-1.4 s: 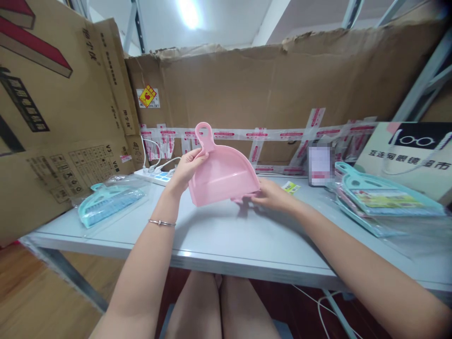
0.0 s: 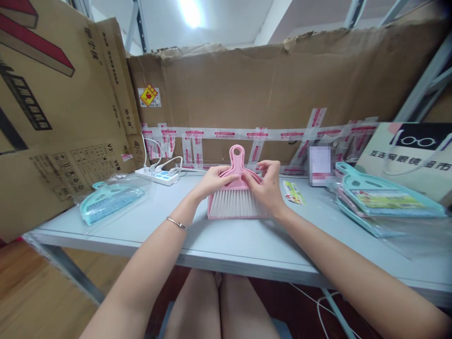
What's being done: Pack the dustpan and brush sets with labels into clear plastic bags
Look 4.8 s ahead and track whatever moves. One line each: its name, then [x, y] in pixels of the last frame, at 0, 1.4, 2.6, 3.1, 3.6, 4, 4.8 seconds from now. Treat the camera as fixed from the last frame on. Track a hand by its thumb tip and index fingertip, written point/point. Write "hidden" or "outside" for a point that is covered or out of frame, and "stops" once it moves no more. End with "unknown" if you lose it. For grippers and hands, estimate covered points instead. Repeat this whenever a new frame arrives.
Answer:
pink dustpan: [237, 193] [231, 203] [238, 203] [238, 204] [236, 201] stops
pink brush with white bristles: [237, 191] [230, 198] [237, 200] [237, 200] [235, 197] [233, 196] [231, 192]
yellow-green paper label: [292, 192] [292, 192] [294, 193] [294, 195] [280, 192] [283, 193] [231, 204]
left hand: [242, 176]/[239, 178] [237, 175]/[227, 183] [238, 180]/[231, 188] [238, 180]/[235, 187] [235, 179]/[232, 186] [232, 178]/[228, 186] [235, 182]/[228, 188]
right hand: [246, 173]/[256, 167] [236, 180]/[230, 180] [281, 187]/[293, 188] [280, 185]/[287, 181] [277, 192]/[288, 191] [279, 197]/[285, 191] [235, 200]/[245, 201]

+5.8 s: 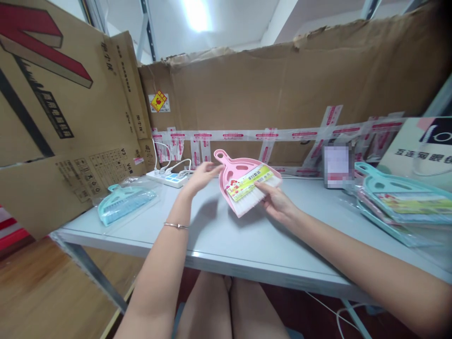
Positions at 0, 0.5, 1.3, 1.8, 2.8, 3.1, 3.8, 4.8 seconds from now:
pink dustpan: [246, 183] [252, 177] [266, 167] [253, 182] [253, 177] [246, 185] [252, 176] [237, 181]
pink brush with white bristles: [242, 176] [248, 170] [262, 162] [248, 176] [249, 171] [243, 177] [248, 169] [236, 176]
yellow-green paper label: [250, 183] [256, 176] [269, 167] [258, 182] [256, 179] [248, 189] [254, 180] [239, 179]
clear plastic bag: [133, 191] [137, 188] [222, 198] [222, 157] [234, 160] [230, 165] [245, 163] [241, 180]
left hand: [220, 167]/[214, 166] [165, 185]/[171, 186] [205, 204]/[204, 208] [201, 155]/[201, 158] [238, 178]/[237, 182] [238, 178]/[238, 182] [217, 162]/[220, 165] [221, 186]/[224, 186]
right hand: [253, 183]/[255, 178] [260, 178]/[262, 172] [274, 171]/[276, 164] [261, 179]/[260, 172] [257, 183]/[259, 177] [249, 190]/[250, 183] [258, 183]/[262, 173] [262, 182]/[270, 189]

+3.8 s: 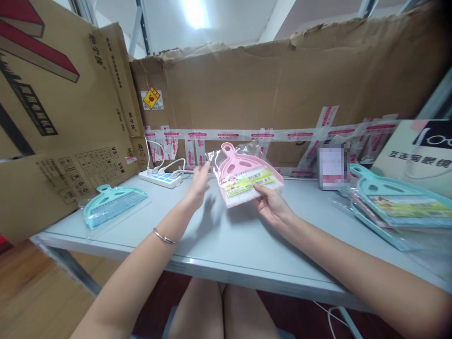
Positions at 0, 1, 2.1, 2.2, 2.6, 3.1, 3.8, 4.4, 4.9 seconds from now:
pink dustpan: [247, 177] [231, 182] [238, 162] [240, 161] [241, 165] [236, 173] [231, 195] [236, 190] [245, 186]
pink brush with white bristles: [243, 170] [230, 177] [237, 158] [238, 157] [240, 160] [236, 170] [229, 189] [232, 186] [241, 181]
yellow-green paper label: [249, 182] [232, 181] [238, 172] [239, 168] [241, 171] [236, 187] [233, 201] [249, 197] [256, 192]
clear plastic bag: [238, 165] [233, 182] [239, 166] [240, 164] [241, 167] [237, 179] [232, 197] [212, 178] [120, 171]
left hand: [210, 163]/[214, 165] [214, 188]/[218, 188] [224, 179]/[225, 179] [222, 174]/[223, 174] [222, 175]/[219, 164] [230, 187]/[219, 171] [223, 182]/[219, 185] [182, 163]/[195, 166] [169, 161]/[142, 152]
right hand: [253, 184]/[257, 175] [257, 184]/[264, 191] [256, 181]/[254, 175] [262, 175]/[255, 168] [253, 184]/[264, 167] [245, 187]/[257, 184] [251, 187]/[252, 181] [250, 191]/[250, 187] [257, 187]/[256, 182]

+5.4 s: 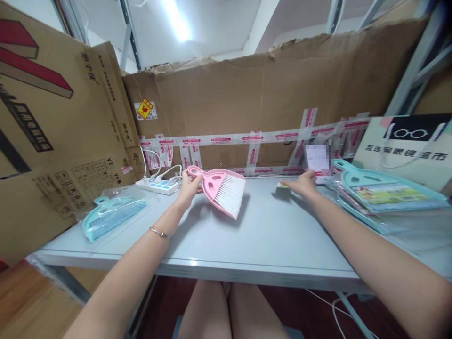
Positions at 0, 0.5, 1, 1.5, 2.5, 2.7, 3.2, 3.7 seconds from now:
pink dustpan: [222, 191] [225, 212] [193, 174] [203, 195] stops
pink brush with white bristles: [222, 189] [231, 208] [247, 165] [236, 202] stops
teal dustpan: [385, 190] [385, 190] [385, 190] [385, 190] [353, 165] [264, 175] [229, 175] [234, 178]
teal brush with blue bristles: [378, 186] [378, 186] [378, 186] [378, 186] [346, 163] [258, 172] [224, 173] [228, 175]
yellow-green paper label: [388, 194] [388, 194] [388, 194] [388, 194] [360, 167] [271, 177] [235, 176] [239, 179]
clear plastic bag: [392, 199] [392, 199] [392, 199] [392, 199] [360, 175] [273, 185] [240, 176] [241, 178]
left hand: [205, 176]/[197, 172] [223, 180]/[219, 165] [190, 168]/[178, 164] [198, 203]/[194, 199] [209, 173]/[206, 176] [226, 168]/[228, 180] [217, 171]/[212, 179] [220, 174]/[214, 181]
right hand: [273, 175]/[285, 166] [223, 193]/[228, 193] [249, 172]/[249, 169] [246, 194]/[241, 192] [401, 149]/[416, 156] [287, 155]/[295, 162] [250, 175]/[249, 181] [246, 184]/[246, 178]

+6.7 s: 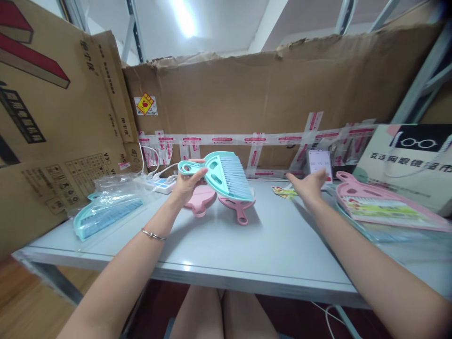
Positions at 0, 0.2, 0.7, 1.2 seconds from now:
teal dustpan: [225, 177] [237, 190] [229, 168] [227, 198]
teal brush with blue bristles: [222, 175] [237, 183] [231, 164] [231, 194]
left hand: [208, 169]/[204, 163] [224, 185]/[220, 173] [226, 183]/[220, 166] [226, 184]/[220, 174]

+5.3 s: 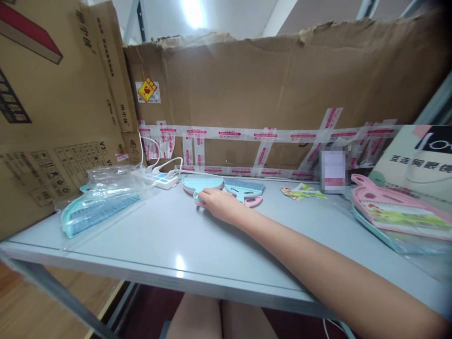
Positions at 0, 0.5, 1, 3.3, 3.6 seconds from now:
pink dustpan and brush set with label: [401, 213] [401, 213] [402, 212] [255, 180] [257, 175]
clear plastic bag: [408, 220] [408, 220] [410, 222] hidden [124, 163]
right hand: [203, 203]/[201, 203] [207, 201]/[199, 196] [384, 222]/[381, 210] [265, 186]/[267, 179] [266, 183]/[269, 177]

